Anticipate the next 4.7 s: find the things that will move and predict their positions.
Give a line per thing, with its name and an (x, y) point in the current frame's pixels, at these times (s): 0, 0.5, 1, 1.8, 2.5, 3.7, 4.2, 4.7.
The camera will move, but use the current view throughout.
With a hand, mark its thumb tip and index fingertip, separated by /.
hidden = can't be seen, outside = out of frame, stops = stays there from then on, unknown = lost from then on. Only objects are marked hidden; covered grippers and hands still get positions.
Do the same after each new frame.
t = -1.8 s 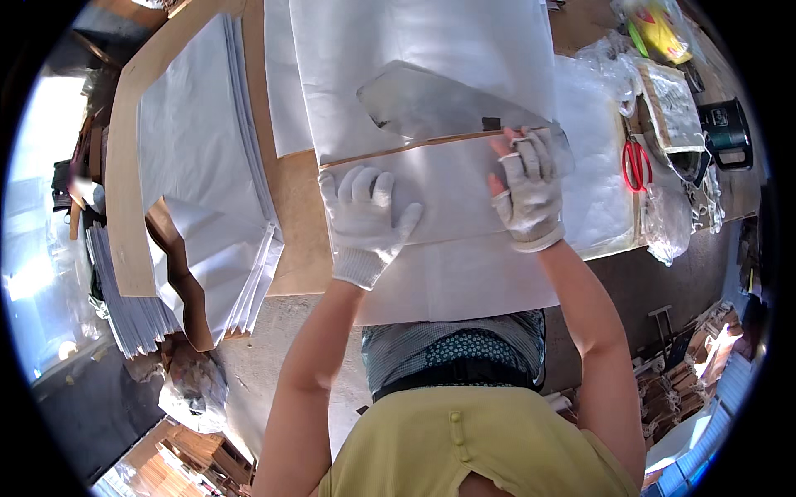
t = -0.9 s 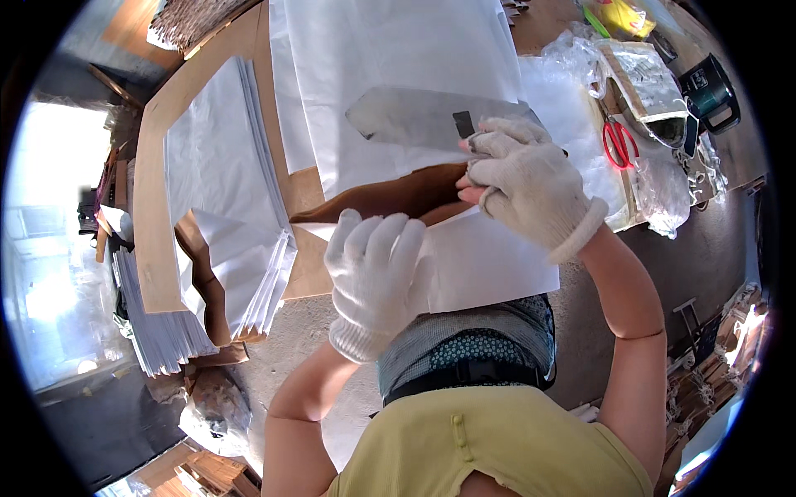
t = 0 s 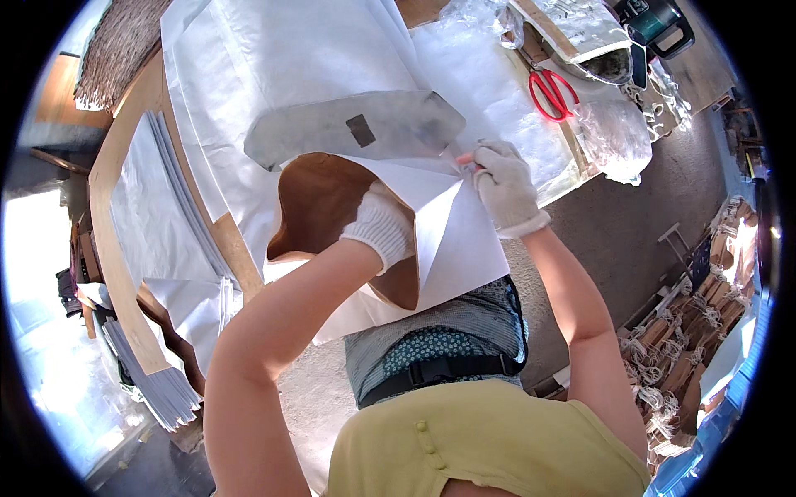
flat grey metal template with black patch: (348, 128) (348, 128) (348, 128) (348, 128) (348, 128) (348, 128) (348, 128) (417, 98)
white paper bag with brown lining: (323, 93) (317, 106) (316, 117) (309, 111) (306, 122) (311, 130) (315, 120) (295, 110)
left hand: (404, 219)/(400, 203) (361, 245)/(355, 241) (372, 171)/(373, 165) (244, 233)/(254, 204) (227, 236)/(263, 211) (335, 203)/(294, 174) (350, 219)/(303, 187) (331, 265)/(296, 239)
right hand: (472, 170)/(459, 157) (435, 222)/(430, 182) (423, 238)/(417, 191) (384, 220)/(369, 165) (320, 251)/(313, 242) (409, 311)/(385, 308) (374, 212)/(350, 170) (517, 110)/(528, 82)

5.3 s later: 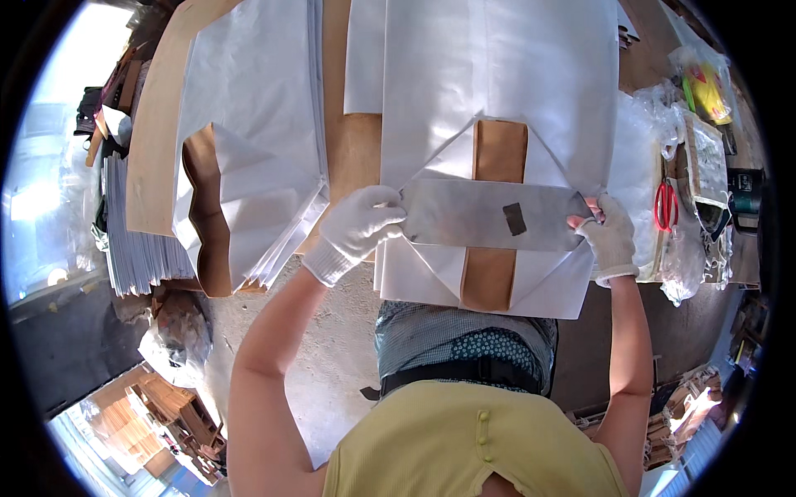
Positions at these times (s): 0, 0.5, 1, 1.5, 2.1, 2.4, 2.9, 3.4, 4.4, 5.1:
flat grey metal template with black patch: (495, 215) (487, 216) (488, 217) (505, 190) (499, 210) (499, 210) (479, 210) (494, 176) (523, 105) (523, 105)
white paper bag with brown lining: (498, 106) (498, 106) (501, 117) (500, 112) (499, 113) (505, 113) (505, 86) (488, 65) (245, 130) (264, 108)
white paper bag with brown lining: hidden hidden hidden hidden hidden hidden hidden hidden (499, 102) (496, 66)
left hand: (399, 232)/(402, 213) (414, 257)/(422, 231) (438, 250)/(441, 241) (462, 195)/(452, 139) (468, 231)/(478, 226) (461, 210)/(463, 180) (407, 197)/(403, 170) (372, 164)/(381, 170) (265, 198)/(254, 169) (396, 184)/(386, 206)
right hand: (577, 222)/(588, 204) (568, 212)/(573, 184) (561, 260)/(564, 225) (548, 231)/(559, 170) (551, 232)/(549, 201) (499, 208)/(492, 179) (554, 209)/(551, 183) (580, 194)/(593, 168) (581, 320)/(580, 296) (624, 204)/(621, 201)

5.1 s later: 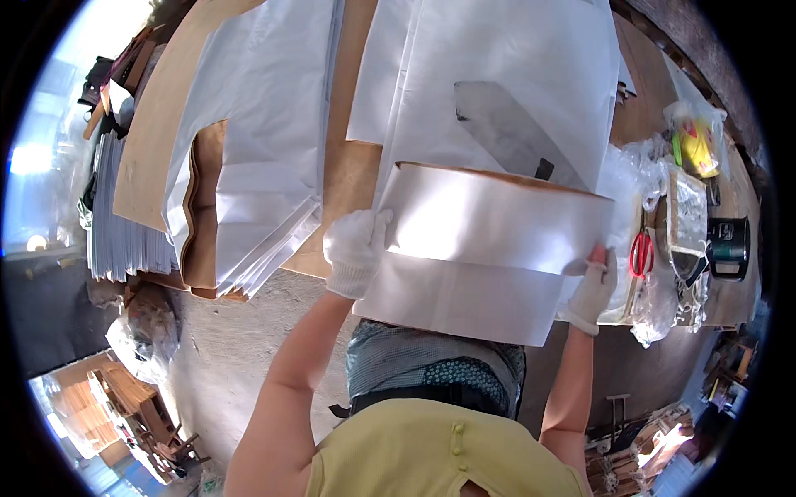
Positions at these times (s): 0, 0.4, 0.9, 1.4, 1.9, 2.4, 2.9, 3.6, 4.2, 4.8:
white paper bag with brown lining: (498, 112) (501, 132) (494, 140) (497, 143) (510, 113) (539, 129) (527, 128) (527, 132) (496, 149) (494, 148)
left hand: (388, 213)/(375, 233) (404, 209)/(396, 198) (455, 244)/(448, 202) (451, 225)/(447, 195) (470, 244)/(476, 191) (487, 281)/(499, 260) (505, 278)/(498, 269) (528, 271)/(526, 272) (512, 204)/(507, 199) (506, 209)/(502, 201)
right hand: (602, 251)/(599, 248) (573, 244)/(578, 249) (579, 237)/(582, 247) (448, 223)/(464, 184) (560, 226)/(578, 204) (552, 260)/(560, 254) (579, 258)/(577, 255) (522, 294)/(540, 260) (507, 251)/(528, 215) (503, 253)/(516, 219)

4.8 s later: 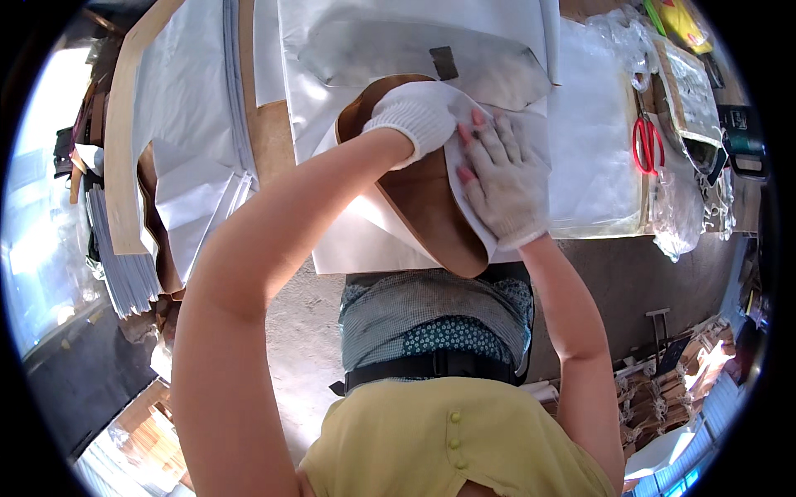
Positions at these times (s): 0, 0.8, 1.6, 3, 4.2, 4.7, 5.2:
flat grey metal template with black patch: (425, 61) (425, 61) (425, 61) (425, 61) (423, 179) (416, 184) (415, 185)
white paper bag with brown lining: (417, 56) (390, 15) (362, 24) (335, 12) (336, 58) (336, 58) (366, 67)
left hand: (454, 118)/(451, 112) (341, 159)/(342, 128) (305, 137)/(330, 121) (397, 179)/(362, 127) (338, 216)/(330, 195) (345, 231)/(337, 212) (377, 227)/(373, 223)
right hand: (465, 169)/(469, 126) (445, 150)/(446, 92) (358, 187)/(357, 150) (465, 187)/(459, 136) (529, 166)/(541, 142) (519, 165)/(519, 131) (518, 210)/(512, 179)

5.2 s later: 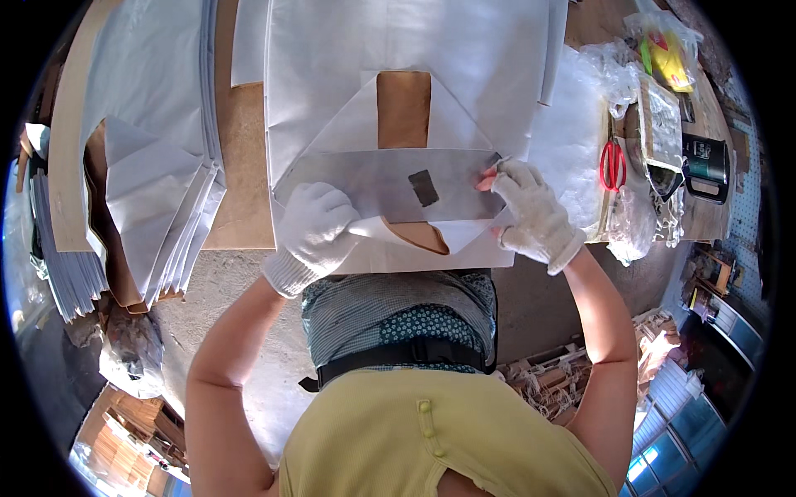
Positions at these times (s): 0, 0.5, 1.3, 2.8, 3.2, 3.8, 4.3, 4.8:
flat grey metal template with black patch: (398, 186) (408, 152) (389, 182) (473, 40) (414, 68) stops
white paper bag with brown lining: (404, 68) (405, 62) (410, 54) (176, 61) (166, 110) (142, 121) stops
white paper bag with brown lining: hidden hidden hidden (375, 66) (375, 66) (376, 30) (399, 13) (397, 27)
left hand: (354, 227)/(352, 223) (369, 167)/(346, 100) (385, 206)/(394, 203) (77, 212)/(85, 207) (83, 211)/(87, 219) (284, 208)/(282, 186) (289, 157)/(283, 175) (361, 148)/(340, 118)
right hand: (492, 216)/(492, 187) (476, 183)/(483, 133) (456, 187)/(446, 156) (575, 107)/(581, 87) (521, 200)/(529, 160) (590, 183)/(585, 176) (552, 141)/(558, 127) (520, 120)/(523, 124)

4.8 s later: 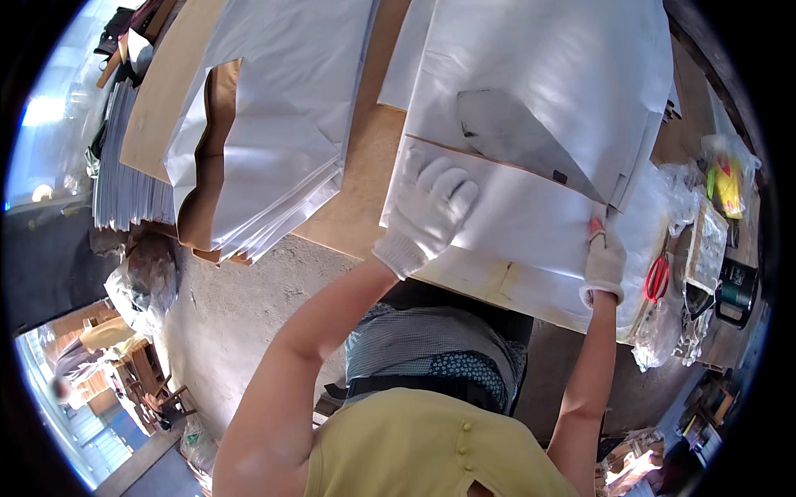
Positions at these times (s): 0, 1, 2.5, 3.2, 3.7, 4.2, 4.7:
white paper bag with brown lining: (529, 112) (533, 117) (583, 148) (565, 133) (542, 138) (538, 131) (535, 134)
left hand: (469, 205)/(464, 174) (472, 209)/(463, 178) (488, 315)/(497, 294) (536, 268)/(537, 254) (547, 217)/(531, 210) (537, 208)/(519, 200) (425, 189)/(434, 165)
right hand: (595, 222)/(595, 225) (535, 206)/(557, 175) (563, 263)/(568, 248) (581, 285)/(587, 268) (536, 290)/(555, 263) (505, 295)/(522, 255) (500, 224)/(526, 172)

